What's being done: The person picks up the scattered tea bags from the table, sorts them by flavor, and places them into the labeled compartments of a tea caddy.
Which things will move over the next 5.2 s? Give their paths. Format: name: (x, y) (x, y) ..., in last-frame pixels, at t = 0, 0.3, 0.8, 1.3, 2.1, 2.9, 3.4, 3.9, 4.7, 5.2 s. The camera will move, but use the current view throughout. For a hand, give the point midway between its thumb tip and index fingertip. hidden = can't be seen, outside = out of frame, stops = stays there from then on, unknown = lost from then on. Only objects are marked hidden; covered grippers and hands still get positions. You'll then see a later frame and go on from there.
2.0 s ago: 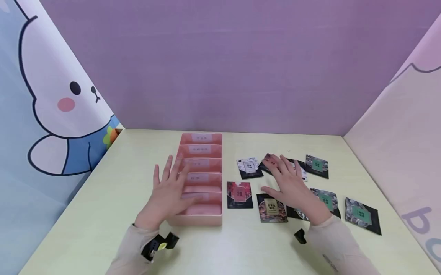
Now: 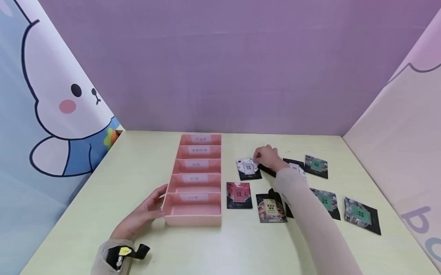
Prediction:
white and black tea bag: (249, 169) (248, 166) (245, 163) (242, 155) (230, 153) (211, 182) (205, 196) (205, 208) (202, 213) (203, 212)
right hand: (253, 161) (253, 156) (252, 153) (251, 145) (241, 142) (223, 171) (216, 189) (215, 205) (212, 217) (215, 213)

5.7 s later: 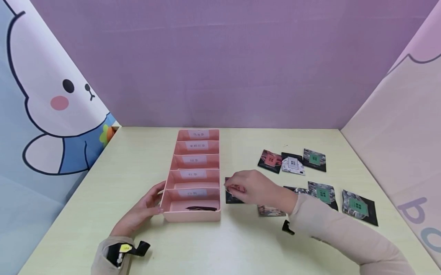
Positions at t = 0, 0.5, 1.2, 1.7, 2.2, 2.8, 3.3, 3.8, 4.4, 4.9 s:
red and black tea bag: (270, 160) (270, 160) (270, 160) (270, 161) (270, 158) (267, 158) (262, 156) (249, 152) (229, 153) (216, 162)
right hand: (226, 189) (244, 169) (264, 161) (271, 159) (269, 155) (272, 152) (269, 151) (258, 146) (240, 146) (227, 155)

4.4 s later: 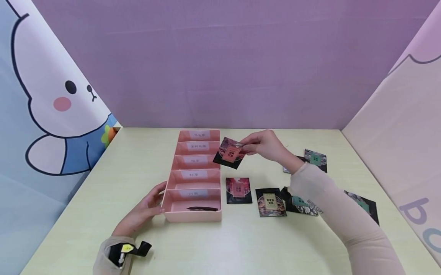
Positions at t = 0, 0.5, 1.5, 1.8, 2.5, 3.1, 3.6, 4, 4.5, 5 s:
red and black tea bag: (230, 153) (216, 162) (206, 181) (206, 184) stops
right hand: (241, 146) (228, 156) (217, 177) (216, 184) (214, 188) (216, 186) (228, 175) (240, 166) (255, 157) (272, 151)

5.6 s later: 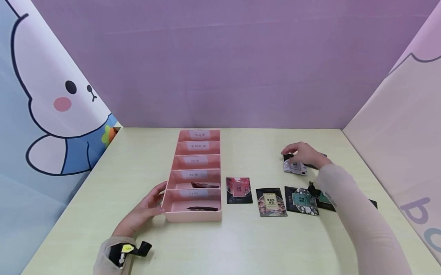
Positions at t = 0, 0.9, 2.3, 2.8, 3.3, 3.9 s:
white and black tea bag: (295, 165) (293, 165) (287, 160) (274, 146) (268, 142) (256, 138)
right hand: (283, 158) (282, 166) (282, 147) (282, 142) (276, 144) (266, 147)

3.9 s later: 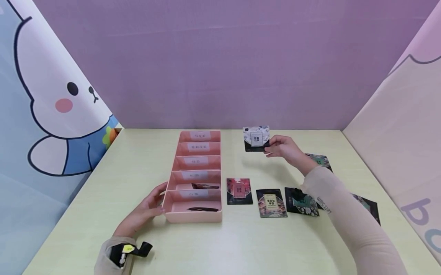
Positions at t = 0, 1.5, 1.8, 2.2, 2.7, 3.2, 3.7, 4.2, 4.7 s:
white and black tea bag: (256, 139) (230, 143) (224, 151) (218, 165) (211, 185) (204, 192) (200, 202) (198, 207) (199, 205)
right hand: (266, 148) (240, 150) (233, 159) (227, 173) (224, 189) (218, 196) (213, 205) (212, 207) (211, 208)

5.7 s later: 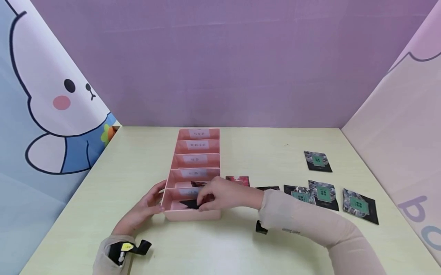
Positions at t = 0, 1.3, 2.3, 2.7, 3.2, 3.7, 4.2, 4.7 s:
red and black tea bag: (200, 183) (200, 183) (205, 179) (207, 178) (207, 177) (207, 177) (206, 178) (204, 185)
white and black tea bag: (193, 204) (197, 205) (204, 205) stops
right hand: (198, 211) (208, 207) (210, 189) (213, 174) (210, 172) (211, 170) (209, 174) (209, 186)

